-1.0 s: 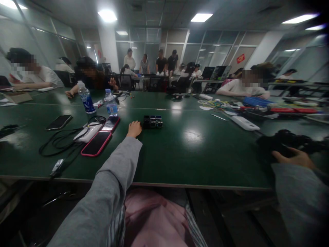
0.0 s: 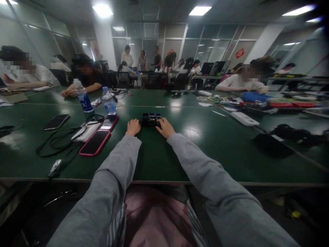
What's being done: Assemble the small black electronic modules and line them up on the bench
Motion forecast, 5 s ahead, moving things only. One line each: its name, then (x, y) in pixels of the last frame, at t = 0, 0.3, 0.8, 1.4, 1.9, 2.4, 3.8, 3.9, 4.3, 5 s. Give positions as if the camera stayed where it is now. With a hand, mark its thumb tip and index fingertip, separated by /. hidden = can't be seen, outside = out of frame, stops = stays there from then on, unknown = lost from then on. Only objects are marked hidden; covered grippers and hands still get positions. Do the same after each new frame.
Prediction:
black plastic module case: (271, 145) (271, 145) (271, 145) (271, 145) (271, 145) (271, 145) (271, 145) (271, 145) (248, 140) (161, 131)
green circuit board: (158, 120) (161, 120) (163, 120) (164, 120) (165, 119) (169, 119) hidden hidden (254, 130) (161, 126)
right hand: (157, 127)/(157, 122) (161, 124)/(162, 120) (166, 123)/(163, 118) (163, 124)/(166, 118) (167, 121)/(168, 119) (173, 121)/(173, 121) unknown

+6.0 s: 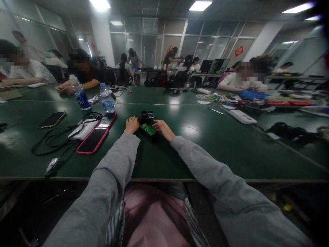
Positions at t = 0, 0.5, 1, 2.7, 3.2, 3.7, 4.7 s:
green circuit board: (151, 117) (151, 117) (151, 117) (177, 119) (212, 125) (266, 135) (266, 135)
black plastic module case: (144, 117) (144, 117) (144, 117) (144, 117) (144, 117) (144, 117) (156, 119)
left hand: (138, 122)/(138, 120) (138, 122)/(139, 120) (138, 122)/(139, 120) (137, 122)/(138, 119) (138, 122)/(139, 119) (137, 122)/(139, 119) (147, 119)/(149, 117)
right hand: (158, 121)/(154, 120) (153, 129)/(149, 119) (152, 129)/(149, 119) (181, 123)/(182, 118) unknown

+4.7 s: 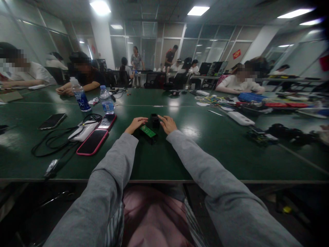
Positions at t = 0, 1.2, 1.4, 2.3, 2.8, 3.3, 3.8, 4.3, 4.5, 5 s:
black plastic module case: (148, 135) (145, 130) (145, 130) (146, 130) stops
green circuit board: (148, 131) (146, 126) (146, 125) (146, 124) (146, 124) (147, 124) (146, 124) (146, 123) stops

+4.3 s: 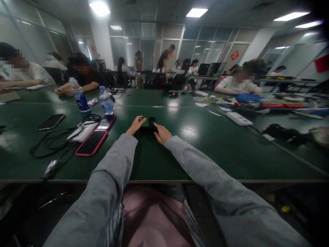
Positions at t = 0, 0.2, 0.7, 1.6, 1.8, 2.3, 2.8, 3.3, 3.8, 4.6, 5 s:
black plastic module case: (145, 128) (145, 128) (145, 128) (145, 123) stops
green circuit board: (145, 123) (145, 124) (145, 122) (145, 119) (146, 119) (145, 118) (142, 117) (144, 119) stops
black plastic module case: (153, 125) (153, 125) (153, 125) (154, 123) (154, 123) (155, 122) (156, 121) stops
left hand: (145, 119)/(143, 116) (146, 119)/(143, 117) (148, 123)/(144, 116) (148, 126)/(145, 115) (149, 127)/(144, 115) (149, 125)/(143, 115) (141, 121)/(138, 114) (141, 124)/(140, 117) (137, 120)/(135, 115) (139, 121)/(139, 116) (139, 122)/(139, 116)
right hand: (155, 133)/(154, 124) (156, 133)/(154, 124) (154, 133)/(154, 124) (154, 129)/(158, 122) (154, 129)/(158, 120) (157, 128)/(159, 119) (159, 127)/(160, 118) (162, 127)/(163, 118) stops

